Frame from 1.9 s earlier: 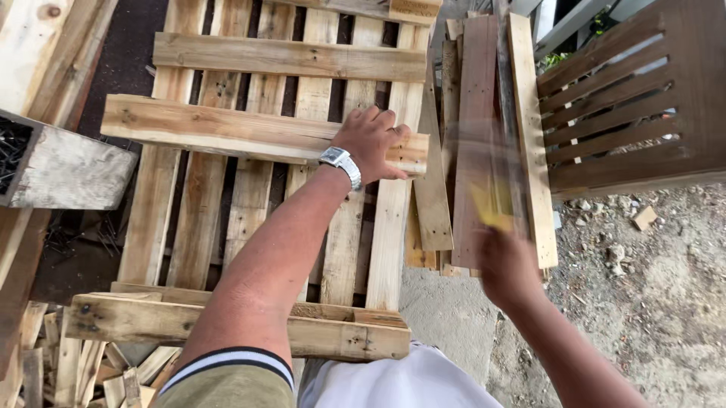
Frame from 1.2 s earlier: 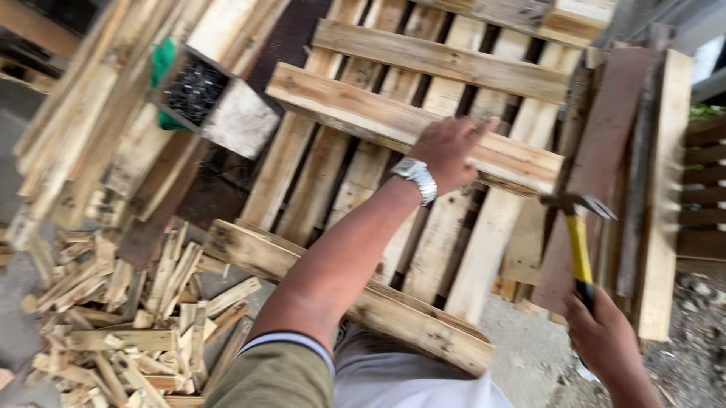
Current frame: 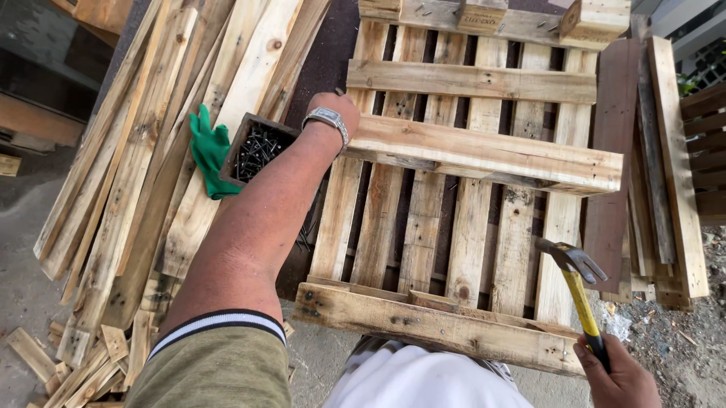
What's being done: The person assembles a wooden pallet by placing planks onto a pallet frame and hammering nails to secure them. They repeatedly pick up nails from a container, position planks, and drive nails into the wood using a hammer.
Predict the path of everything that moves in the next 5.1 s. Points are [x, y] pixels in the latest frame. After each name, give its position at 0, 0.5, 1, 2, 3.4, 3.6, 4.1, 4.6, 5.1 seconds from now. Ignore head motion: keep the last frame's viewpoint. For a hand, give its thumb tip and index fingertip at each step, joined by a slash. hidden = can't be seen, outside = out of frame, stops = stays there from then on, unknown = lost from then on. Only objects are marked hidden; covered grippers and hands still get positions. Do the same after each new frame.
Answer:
claw hammer with yellow and black handle: [580, 297] [563, 290] [516, 279] [487, 278] [488, 284] [487, 281] [480, 272] [439, 178] [411, 145]
handful of metal nails: [339, 92] [267, 106] [374, 245] [359, 239] [364, 195] [353, 138] [361, 133] [373, 136] [374, 139]
left hand: [342, 124]/[342, 114] [287, 123]/[289, 103] [373, 238]/[372, 222] [361, 224]/[365, 227] [359, 188]/[363, 186] [363, 140]/[363, 137] [367, 130]/[368, 129] [375, 134]/[378, 132] [375, 136]/[379, 133]
right hand: [581, 349]/[585, 346] [566, 342]/[569, 338] [526, 324]/[532, 324] [498, 324]/[502, 326] [494, 327]/[501, 330] [495, 325]/[501, 327] [491, 315]/[495, 316] [457, 230]/[464, 225] [429, 197]/[437, 201]

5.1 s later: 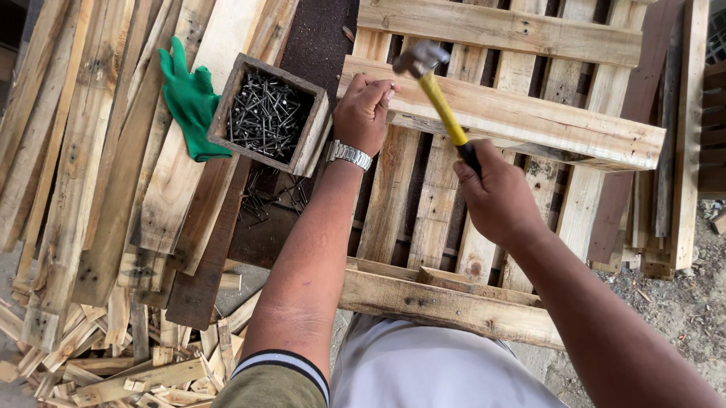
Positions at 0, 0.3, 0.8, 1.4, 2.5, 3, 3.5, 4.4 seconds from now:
claw hammer with yellow and black handle: [440, 104] [440, 117] [448, 125] [450, 128] [468, 64] [629, 75] [420, 123] [490, 203]
handful of metal nails: [388, 93] [387, 93] [344, 124] hidden hidden hidden hidden [374, 162]
left hand: [390, 89]/[395, 85] [389, 89]/[394, 85] [356, 111]/[348, 104] [361, 82]/[336, 84] [368, 80]/[342, 80] [366, 81]/[339, 84] [364, 92]/[331, 87] [370, 147]/[367, 140]
right hand: [457, 167]/[464, 172] [455, 177]/[461, 182] [463, 180]/[473, 182] [464, 180]/[472, 181] [484, 140]/[484, 143] [495, 144]/[502, 136] [444, 173]/[454, 172] [496, 251]/[495, 258]

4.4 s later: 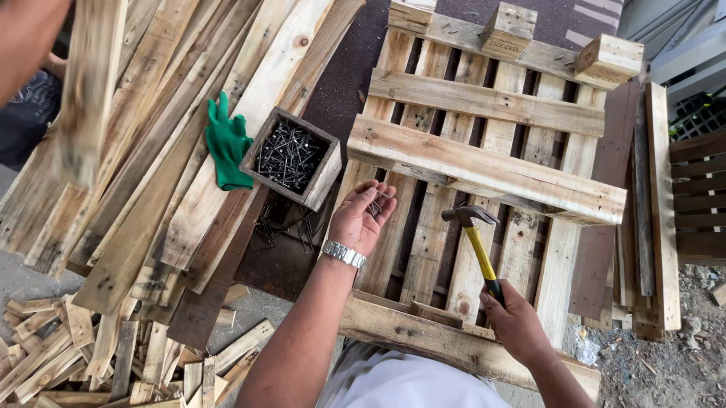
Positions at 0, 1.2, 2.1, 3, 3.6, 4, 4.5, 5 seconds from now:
claw hammer with yellow and black handle: [478, 249] [461, 237] [397, 141] [409, 119] [470, 168] [417, 160] [387, 135] [534, 92]
handful of metal nails: [375, 205] [367, 125] [367, 134] [355, 265] [355, 302] [349, 291] stops
left hand: [373, 192]/[371, 186] [370, 120]/[371, 117] [368, 128]/[365, 124] [356, 273]/[364, 260] [354, 295]/[359, 288] [354, 284]/[356, 279] [343, 285]/[346, 283] [345, 287]/[346, 286]
right hand: [483, 294]/[483, 301] [466, 281]/[466, 285] [422, 182]/[430, 174] [437, 177]/[439, 174] [436, 168]/[444, 159] [425, 189]/[434, 177] [419, 193]/[426, 191] [455, 162]/[450, 152]

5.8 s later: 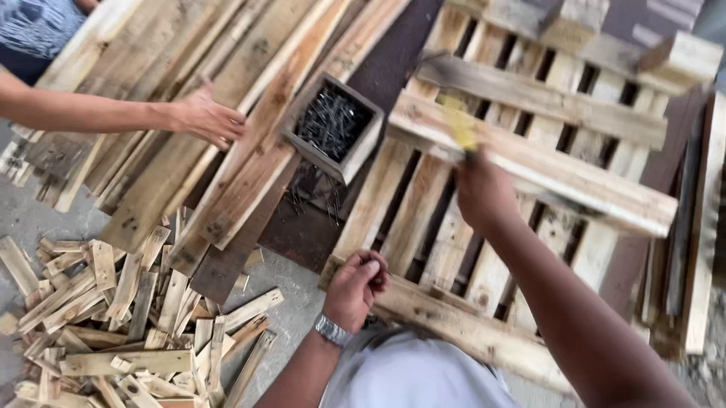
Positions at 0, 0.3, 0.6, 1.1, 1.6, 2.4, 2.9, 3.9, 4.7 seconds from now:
claw hammer with yellow and black handle: [457, 119] [450, 195] [577, 272] [640, 241] [602, 224] [681, 270] [558, 213] [674, 207] [682, 192]
handful of metal nails: [373, 271] [402, 212] [533, 168] [545, 175] [539, 176] [433, 255] [466, 234] [534, 151] [527, 151]
left hand: [373, 264]/[377, 261] [414, 211]/[415, 211] [544, 171]/[543, 167] [554, 178]/[554, 173] [550, 178]/[548, 176] [438, 250]/[447, 251] [465, 234]/[477, 223] [539, 149]/[540, 148] [532, 152]/[531, 151]
right hand: [472, 166]/[472, 166] [478, 245]/[481, 249] [566, 320]/[561, 325] [612, 286]/[615, 287] [595, 271]/[599, 277] [642, 269]/[638, 270] [574, 268]/[574, 270] [628, 272]/[628, 272] [612, 238]/[607, 245]

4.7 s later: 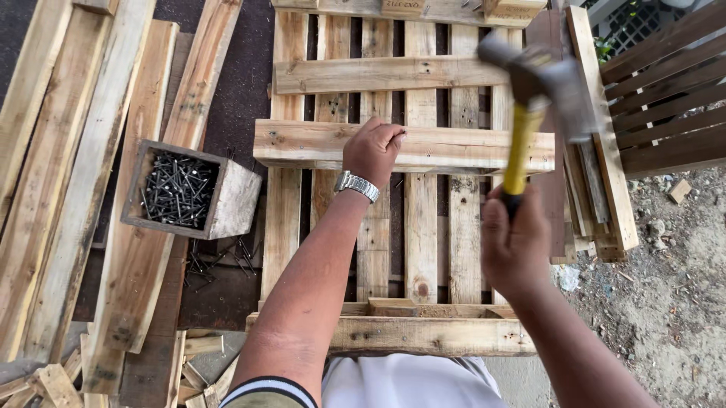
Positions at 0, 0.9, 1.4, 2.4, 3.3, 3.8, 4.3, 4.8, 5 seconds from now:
claw hammer with yellow and black handle: [523, 138] [441, 159] [439, 144] [494, 229] [609, 280] [584, 222] [592, 225] [601, 227] [609, 230]
light brown wooden plank: [397, 74] [397, 74] [397, 74] [397, 74] [397, 74] [397, 74] [379, 125] [411, 58] [403, 59]
handful of metal nails: [398, 136] [333, 268] [342, 270] hidden hidden hidden hidden hidden hidden
left hand: [403, 135]/[402, 134] [334, 263]/[339, 251] [341, 267]/[344, 254] [450, 289]/[453, 282] [434, 357]/[427, 361] [412, 178]/[410, 139] [372, 141]/[383, 112] [397, 74]/[406, 36] [389, 82]/[396, 39]
right hand: [483, 202]/[485, 208] [461, 209]/[469, 215] [466, 197]/[466, 198] [539, 277]/[539, 264] [637, 316]/[633, 308] [617, 252]/[611, 240] unknown

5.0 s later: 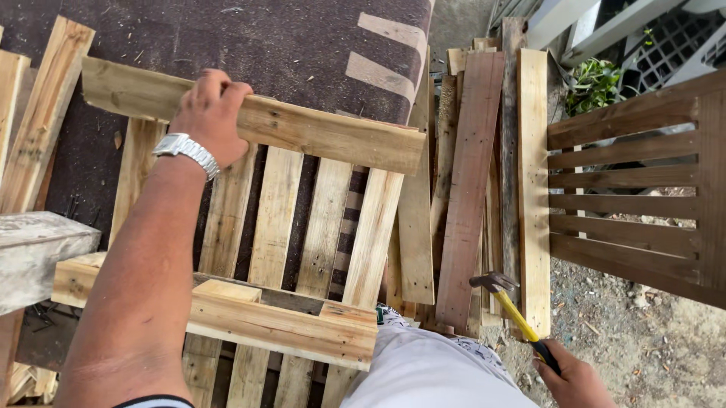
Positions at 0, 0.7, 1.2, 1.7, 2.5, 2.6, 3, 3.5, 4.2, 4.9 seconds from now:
claw hammer with yellow and black handle: [515, 315] [503, 313] [505, 317] [496, 311] [502, 310] [502, 310] [501, 314] [498, 294] [488, 257] [522, 169]
handful of metal nails: hidden hidden hidden hidden hidden hidden hidden [340, 208] [398, 147] [402, 151]
left hand: [236, 141]/[246, 92] [382, 185]/[385, 113] [379, 173]/[377, 120] [383, 172]/[380, 118] [385, 170]/[382, 116] [385, 170]/[382, 116] [386, 159]/[383, 103] [331, 197]/[333, 189] [405, 141]/[407, 138] [407, 147]/[410, 146]
right hand: [536, 363]/[539, 348] [527, 358]/[529, 360] [526, 363]/[526, 359] [523, 357]/[519, 349] [528, 355]/[528, 355] [528, 356]/[528, 355] [526, 359]/[527, 359] [520, 337]/[521, 336] [512, 304]/[513, 300] [510, 221]/[518, 208]

